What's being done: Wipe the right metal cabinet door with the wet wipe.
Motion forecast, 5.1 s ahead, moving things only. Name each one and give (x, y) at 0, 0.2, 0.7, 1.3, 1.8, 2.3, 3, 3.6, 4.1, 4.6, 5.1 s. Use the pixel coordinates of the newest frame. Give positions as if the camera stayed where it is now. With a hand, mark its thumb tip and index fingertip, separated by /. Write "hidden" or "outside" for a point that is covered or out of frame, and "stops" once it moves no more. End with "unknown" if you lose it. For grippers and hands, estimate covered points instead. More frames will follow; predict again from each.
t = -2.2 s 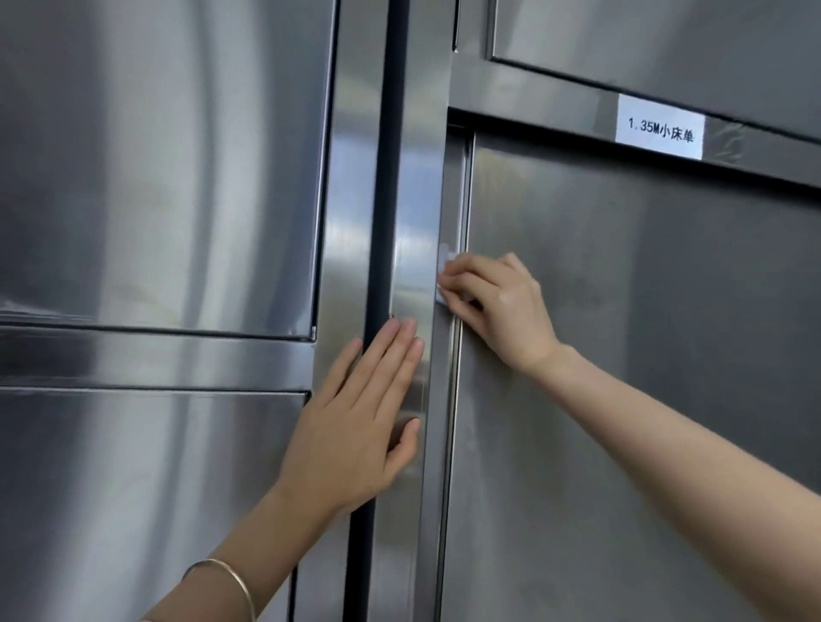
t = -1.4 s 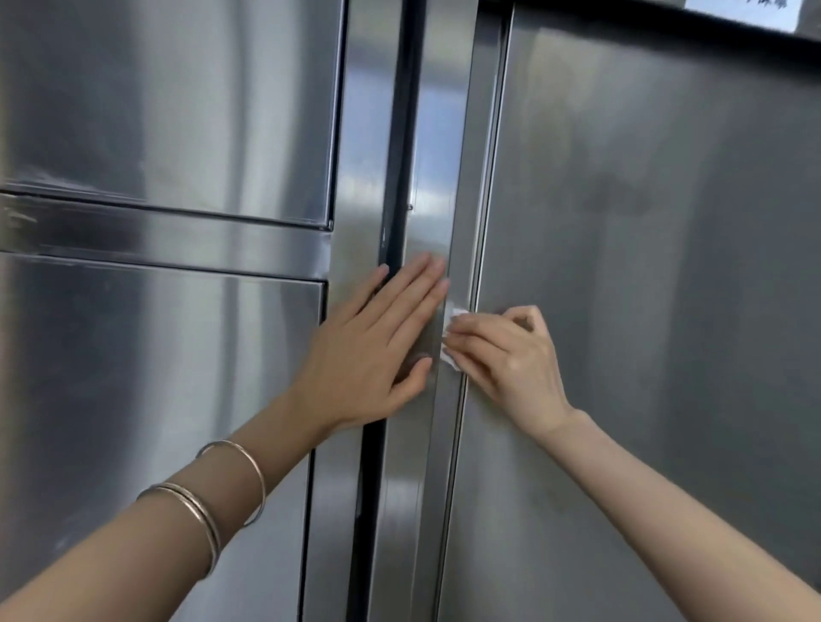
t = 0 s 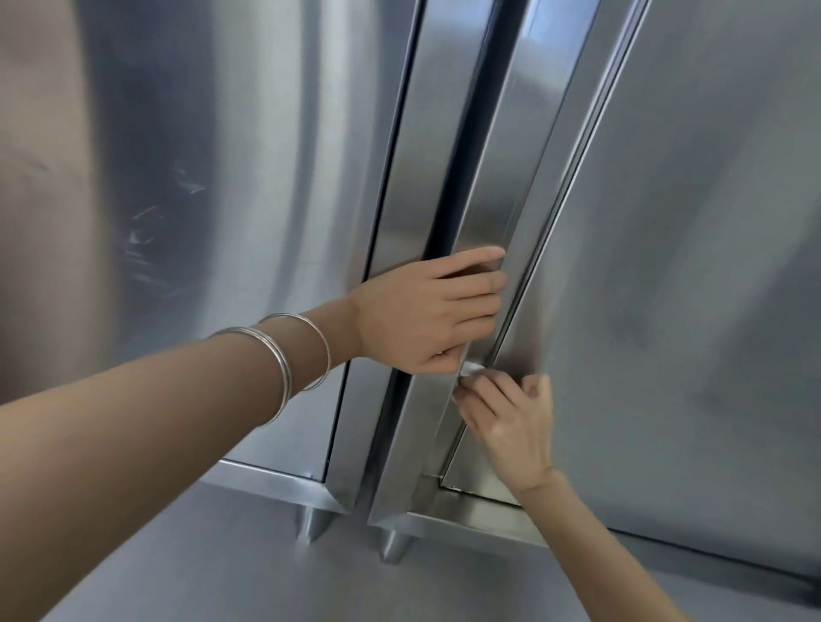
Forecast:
white wet wipe: (470, 373) (438, 446) (430, 459) outside hidden hidden hidden hidden hidden hidden hidden
left hand: (466, 328)/(461, 313) (467, 326)/(465, 314) (469, 330)/(464, 315) (661, 291)/(690, 250) unknown
right hand: (469, 383)/(461, 385) (435, 456)/(432, 464) (436, 475)/(440, 488) outside unknown

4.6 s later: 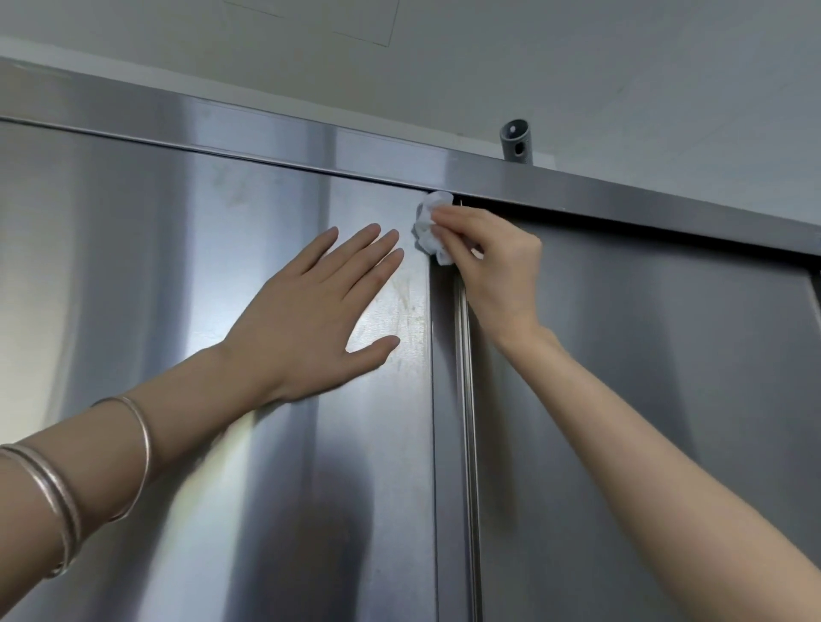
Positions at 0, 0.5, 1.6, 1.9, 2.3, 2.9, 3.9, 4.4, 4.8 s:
white wet wipe: (434, 227) (436, 236) (440, 252) (438, 277) (442, 360) (440, 395) (442, 479) (446, 586) outside
left hand: (396, 327)/(391, 243) (396, 327)/(394, 243) (394, 331)/(394, 244) (395, 328)/(393, 244) (396, 374)/(398, 292) (405, 515)/(405, 421) (370, 612)/(373, 507) outside/(413, 580) outside
right hand: (447, 226)/(440, 213) (445, 246)/(445, 246) (449, 273)/(431, 244) (450, 300)/(433, 266) (446, 374)/(439, 360) (446, 416)/(438, 404) (444, 495)/(438, 477) (450, 621)/(444, 600) outside

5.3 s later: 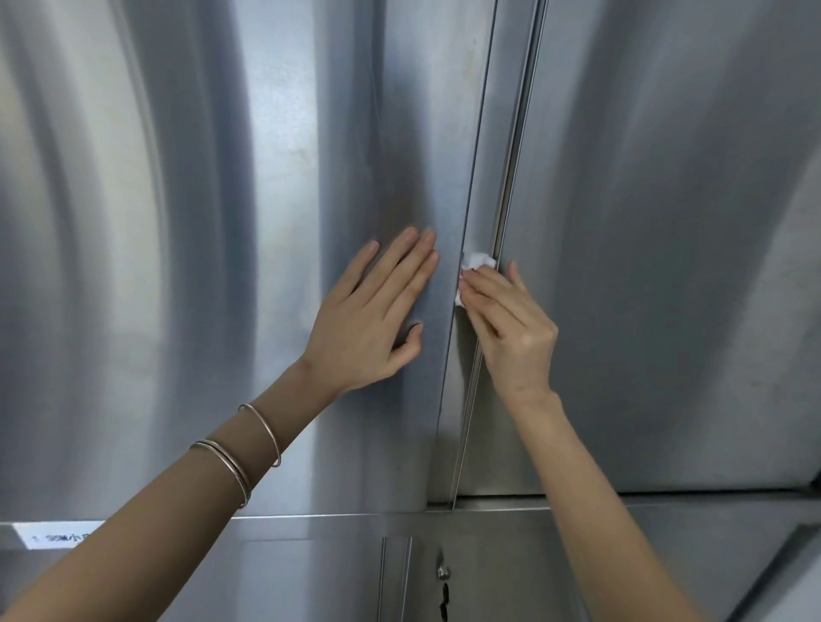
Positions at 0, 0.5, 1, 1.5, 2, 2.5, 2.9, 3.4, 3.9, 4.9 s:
white wet wipe: (472, 272) (460, 347) (448, 426) (448, 423) (438, 494) (550, 412) (734, 337) outside outside (740, 189)
steel sliding cabinet door: (673, 186) (673, 186) (673, 186) (673, 186) (673, 186) (673, 186) (771, 158) (761, 114) (734, 130) (684, 139)
left hand: (416, 307)/(428, 241) (407, 397)/(426, 343) (407, 397)/(427, 344) (406, 396)/(427, 343) (404, 398)/(425, 341) (447, 382)/(470, 333) (651, 335)/(656, 277) (753, 302)/(799, 208) (722, 298)/(757, 207) (706, 167)/(732, 89)
right hand: (468, 291)/(468, 279) (456, 365)/(456, 352) (446, 446)/(443, 432) (448, 438)/(445, 425) (439, 501)/(435, 499) (549, 427)/(550, 422) (729, 353)/(737, 345) outside outside (753, 190)/(750, 188)

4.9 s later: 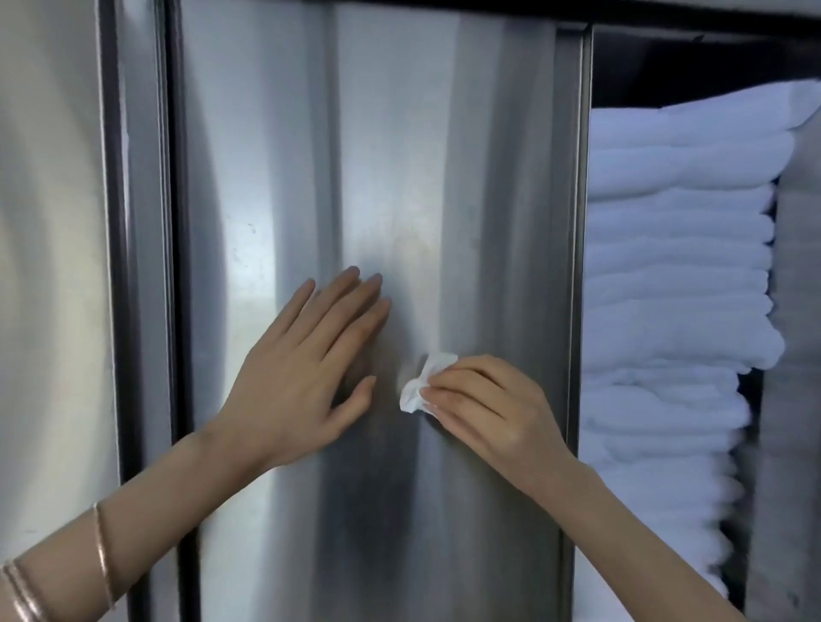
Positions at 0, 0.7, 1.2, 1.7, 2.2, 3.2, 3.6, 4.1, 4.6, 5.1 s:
white wet wipe: (425, 383) (539, 170) (539, 105) (536, 53) (530, 103) (527, 195) (523, 379) (528, 345) (528, 327) (529, 388)
steel sliding cabinet door: (378, 333) (351, 340) stops
left hand: (371, 369)/(381, 297) (488, 228)/(480, 152) (485, 229)/(479, 153) (479, 230)/(473, 154) (477, 229)/(470, 153) (476, 229)/(468, 153) (487, 392)/(478, 324) (485, 389)/(477, 321) (483, 390)/(478, 322) (481, 397)/(479, 325)
right hand: (435, 385)/(436, 380) (546, 177)/(540, 177) (554, 120)/(538, 107) (542, 76)/(535, 78) (555, 122)/(528, 96) (542, 202)/(527, 201) (527, 380)/(526, 382) (529, 338)/(525, 338) (529, 327)/(529, 334) (532, 381)/(533, 395)

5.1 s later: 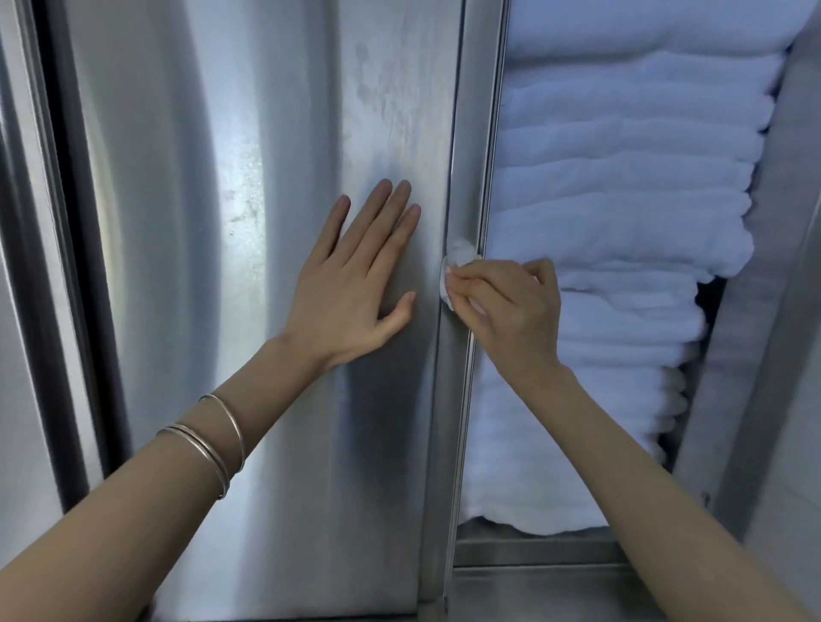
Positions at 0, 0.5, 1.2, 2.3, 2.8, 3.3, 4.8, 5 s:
white wet wipe: (458, 272) (451, 342) (441, 455) (428, 593) (464, 615) (557, 610) (639, 582) (585, 598)
steel sliding cabinet door: (289, 224) (289, 224) (289, 224) (314, 273) (341, 288) (381, 302) (427, 309) (414, 331)
left hand: (408, 280)/(408, 199) (395, 456)/(403, 384) (391, 477)/(402, 398) (389, 489)/(403, 406) (406, 493)/(422, 405) (494, 496)/(511, 407) (598, 495)/(628, 436) (508, 563)/(527, 522)
right hand: (461, 265)/(462, 280) (451, 344)/(451, 354) (444, 442)/(445, 456) (422, 595)/(425, 610) outside outside (648, 591)/(644, 601) (595, 610)/(594, 615)

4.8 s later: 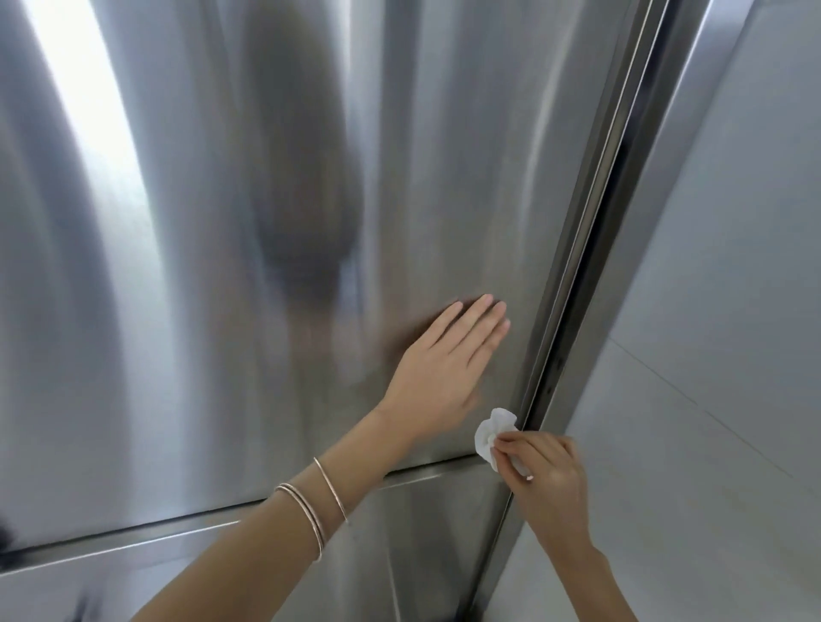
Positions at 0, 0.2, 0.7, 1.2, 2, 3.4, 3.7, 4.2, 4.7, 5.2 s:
white wet wipe: (495, 436) (447, 458) outside outside outside outside outside outside outside outside
steel sliding cabinet door: (295, 192) outside outside outside outside outside outside outside hidden hidden
left hand: (465, 372)/(495, 316) (376, 442)/(396, 404) outside outside outside outside outside outside outside outside
right hand: (501, 442)/(498, 450) (452, 465)/(454, 468) outside outside outside outside outside outside outside outside

